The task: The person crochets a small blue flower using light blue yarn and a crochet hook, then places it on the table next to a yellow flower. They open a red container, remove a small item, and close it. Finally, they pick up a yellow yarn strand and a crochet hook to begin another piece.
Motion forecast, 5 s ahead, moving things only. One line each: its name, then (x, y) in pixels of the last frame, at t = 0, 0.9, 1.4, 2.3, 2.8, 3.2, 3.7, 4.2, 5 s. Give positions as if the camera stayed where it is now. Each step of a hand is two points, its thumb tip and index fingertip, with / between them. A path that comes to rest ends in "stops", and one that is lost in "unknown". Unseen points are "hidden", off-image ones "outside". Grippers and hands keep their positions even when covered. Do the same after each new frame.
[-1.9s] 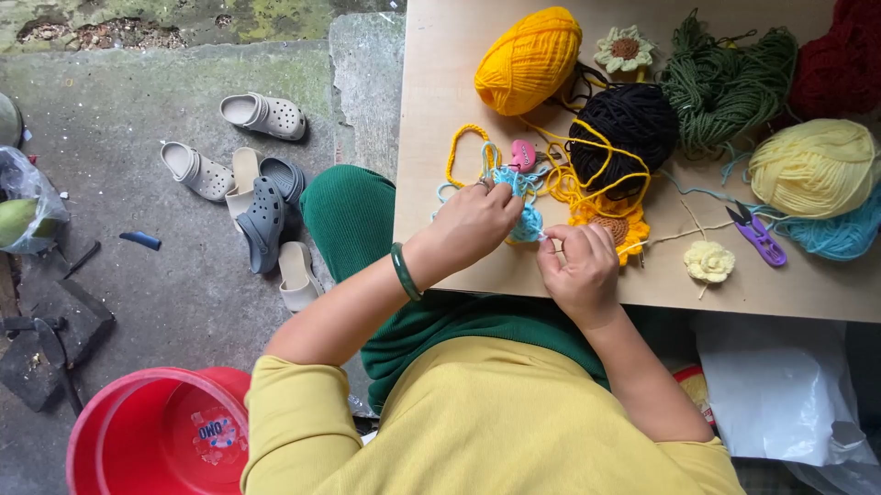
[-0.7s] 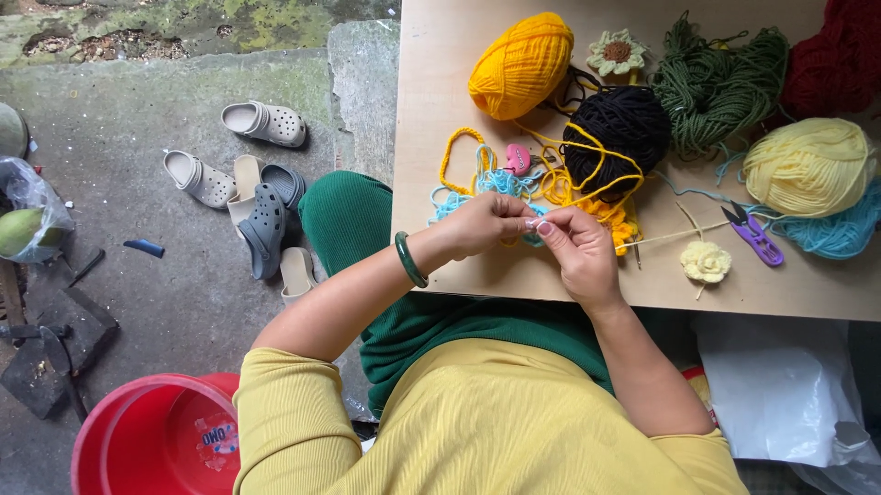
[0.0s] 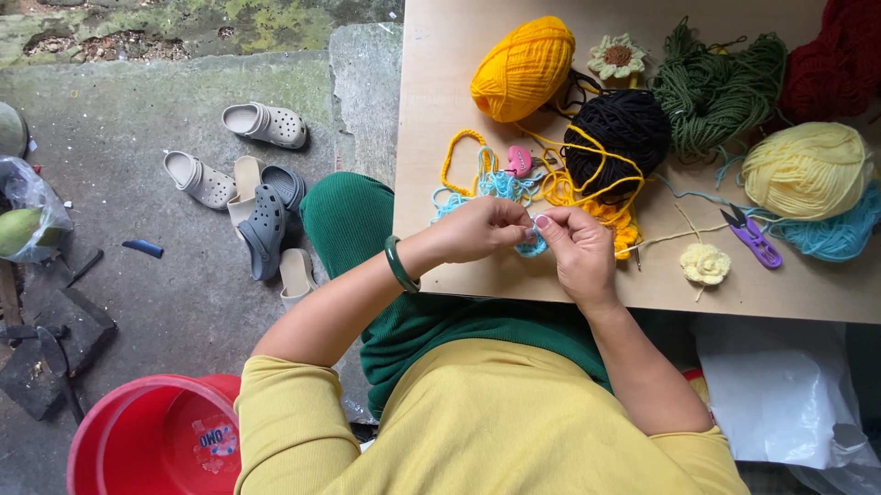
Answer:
small light blue crocheted flower: (531, 241) (535, 250) (523, 235) (510, 216) (507, 213) (506, 215) (511, 224) (504, 237) (502, 242)
left hand: (532, 233)/(531, 244) (518, 253)/(525, 250) (507, 231)/(514, 223) (504, 220)/(503, 222) (492, 213)/(489, 214) (493, 218)/(487, 222) (507, 228)/(505, 236) (496, 239)/(500, 243) (489, 233)/(499, 230)
right hand: (541, 218)/(535, 220) (533, 230)/(530, 242) (534, 215)/(520, 220) (521, 224)/(525, 228) (522, 234)/(530, 239) (511, 233)/(515, 230) (493, 259)/(499, 258) (505, 231)/(505, 228) (510, 226)/(504, 230)

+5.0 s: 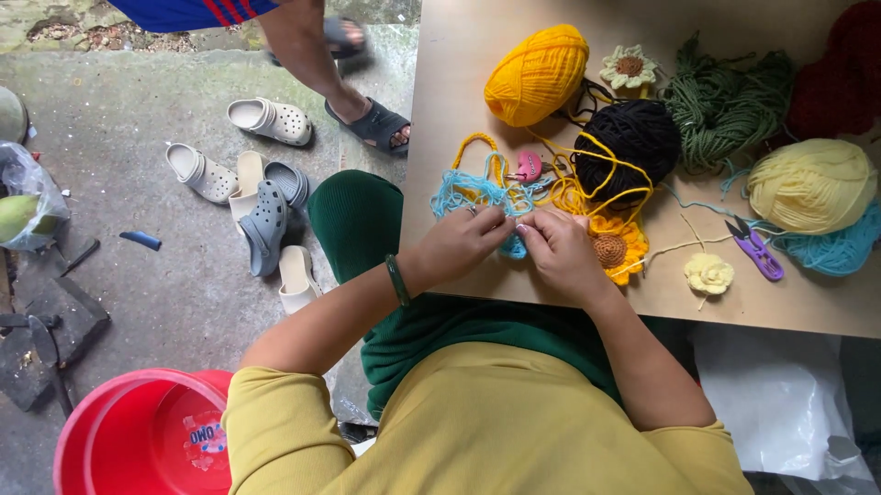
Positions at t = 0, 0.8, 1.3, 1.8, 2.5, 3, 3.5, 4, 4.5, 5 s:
left hand: (499, 234)/(509, 231) (500, 217)/(498, 218) (494, 217)/(499, 224) (499, 224)/(501, 228) (496, 229)/(499, 226) (502, 232)/(502, 231) (505, 231)/(506, 231) stops

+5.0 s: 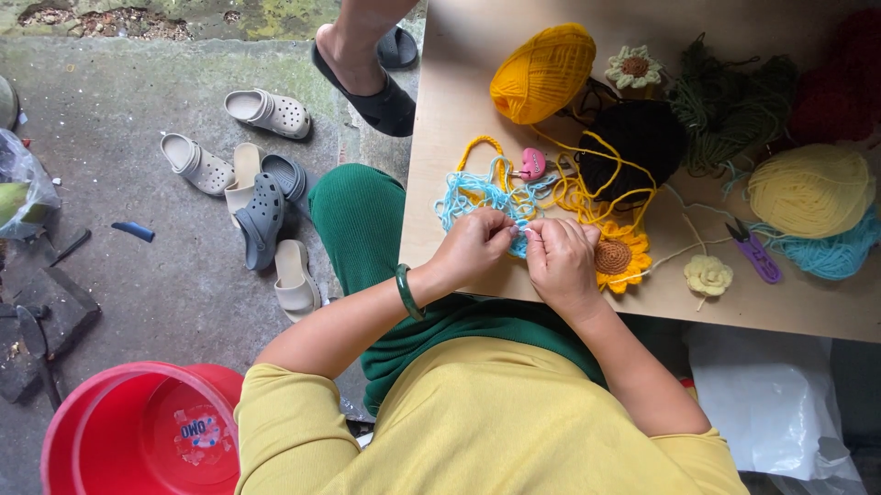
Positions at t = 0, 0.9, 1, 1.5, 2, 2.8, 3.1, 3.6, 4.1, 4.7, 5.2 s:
small light blue crocheted flower: (519, 239) (524, 237) (528, 235) (535, 237) (535, 238) (524, 240) (526, 235) (540, 236) stops
left hand: (513, 231)/(512, 236) (508, 231)/(512, 231) (508, 230)/(511, 230) (526, 233)/(520, 227) (528, 228)/(529, 205) (518, 246)/(521, 224) (533, 246)/(527, 225) (526, 237)/(524, 238) (518, 240)/(520, 237) (539, 253)/(527, 254) (540, 239)/(547, 227)
right hand: (529, 231)/(532, 230) (538, 232)/(532, 224) (554, 230)/(547, 215) (529, 245)/(532, 221) (523, 237)/(526, 228) (527, 235)/(529, 229) (533, 230)/(534, 232) (550, 234)/(557, 236) (548, 236)/(558, 239) (550, 236)/(556, 240) (556, 234)/(560, 239)

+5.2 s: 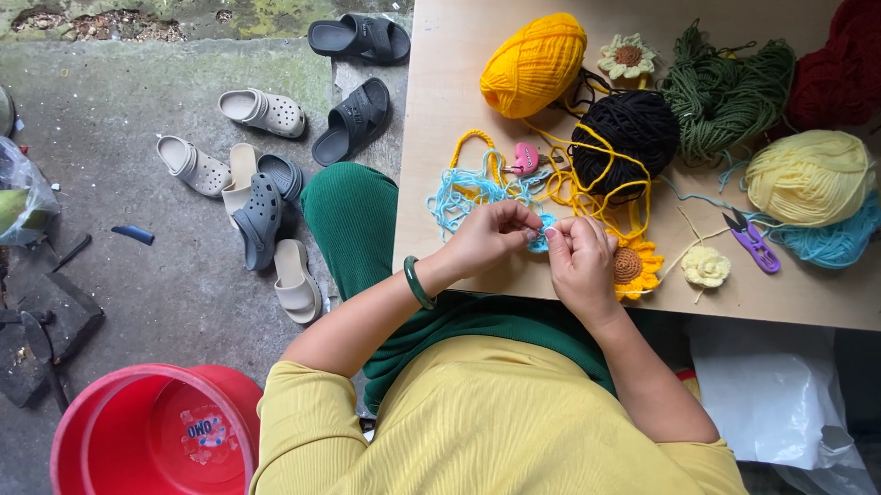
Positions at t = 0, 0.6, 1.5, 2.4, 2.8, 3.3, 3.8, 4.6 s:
small light blue crocheted flower: (541, 232) (544, 226) (535, 248) (539, 236) (543, 229) (534, 238) (534, 240) (536, 255)
left hand: (535, 235)/(542, 223) (536, 239)/(536, 232) (527, 248)/(529, 246) (528, 236)/(530, 231) (529, 234)/(530, 228) (522, 240)/(524, 236) (513, 235)/(509, 237) (517, 252)/(515, 258)
right hand: (550, 230)/(555, 235) (540, 234)/(545, 238) (538, 242)/(533, 231) (546, 242)/(545, 242) (537, 244)/(539, 245) (550, 246)/(545, 212) (525, 255)/(521, 227) (532, 241)/(523, 239)

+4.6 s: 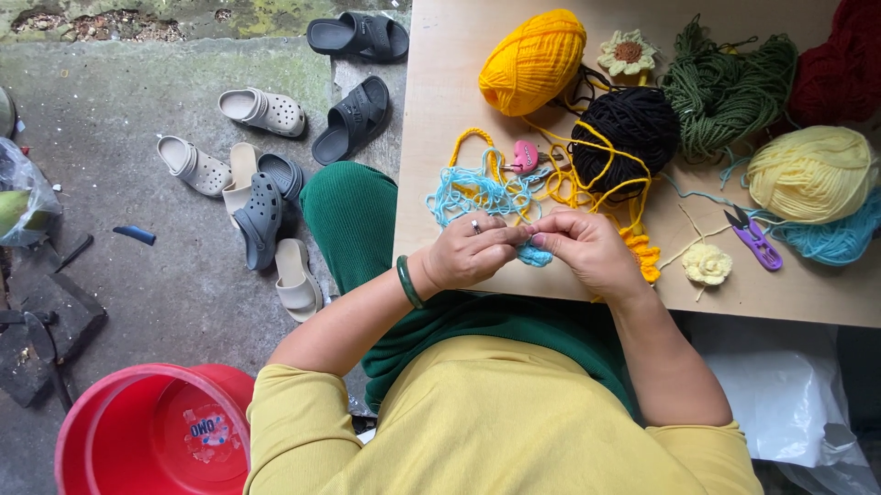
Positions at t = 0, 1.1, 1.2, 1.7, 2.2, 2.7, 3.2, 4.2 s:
right hand: (531, 238)/(522, 236) (555, 231)/(544, 231) (555, 229)/(539, 225) (562, 223)/(546, 225) (553, 228)/(539, 237) (544, 238)/(532, 235) (544, 233)/(534, 231) (552, 229)/(553, 233)

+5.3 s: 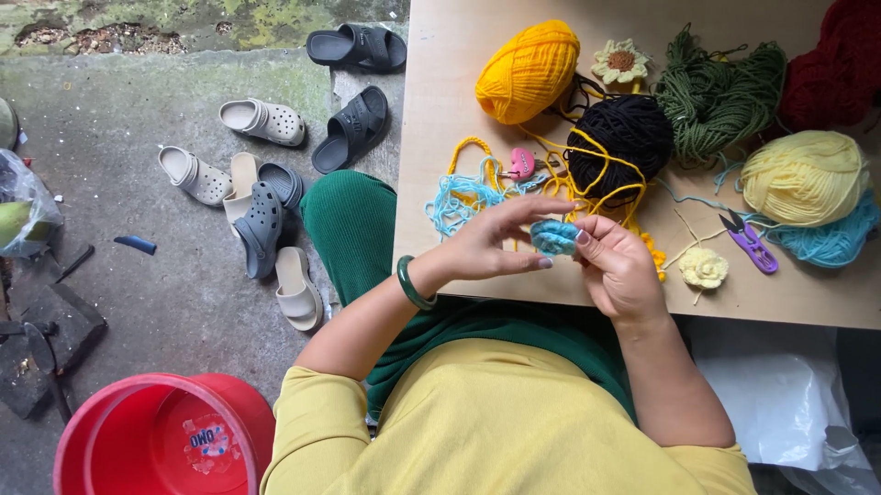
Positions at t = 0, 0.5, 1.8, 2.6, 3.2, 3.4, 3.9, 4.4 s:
small light blue crocheted flower: (555, 237) (551, 227) (594, 242) (621, 244) (617, 242) (613, 244) (615, 251) (599, 247)
left hand: (550, 264)/(572, 207) (545, 240)/(544, 191) (595, 260)/(592, 220) (610, 250)/(613, 212) (605, 254)/(607, 230) (613, 259)/(613, 219) (596, 262)/(622, 215) (591, 263)/(620, 208)
right hand: (579, 232)/(575, 229) (565, 225)/(564, 231) (603, 243)/(597, 233) (644, 263)/(659, 243) (626, 256)/(633, 252) (621, 258)/(625, 256) (621, 264)/(623, 262) (610, 265)/(626, 259)

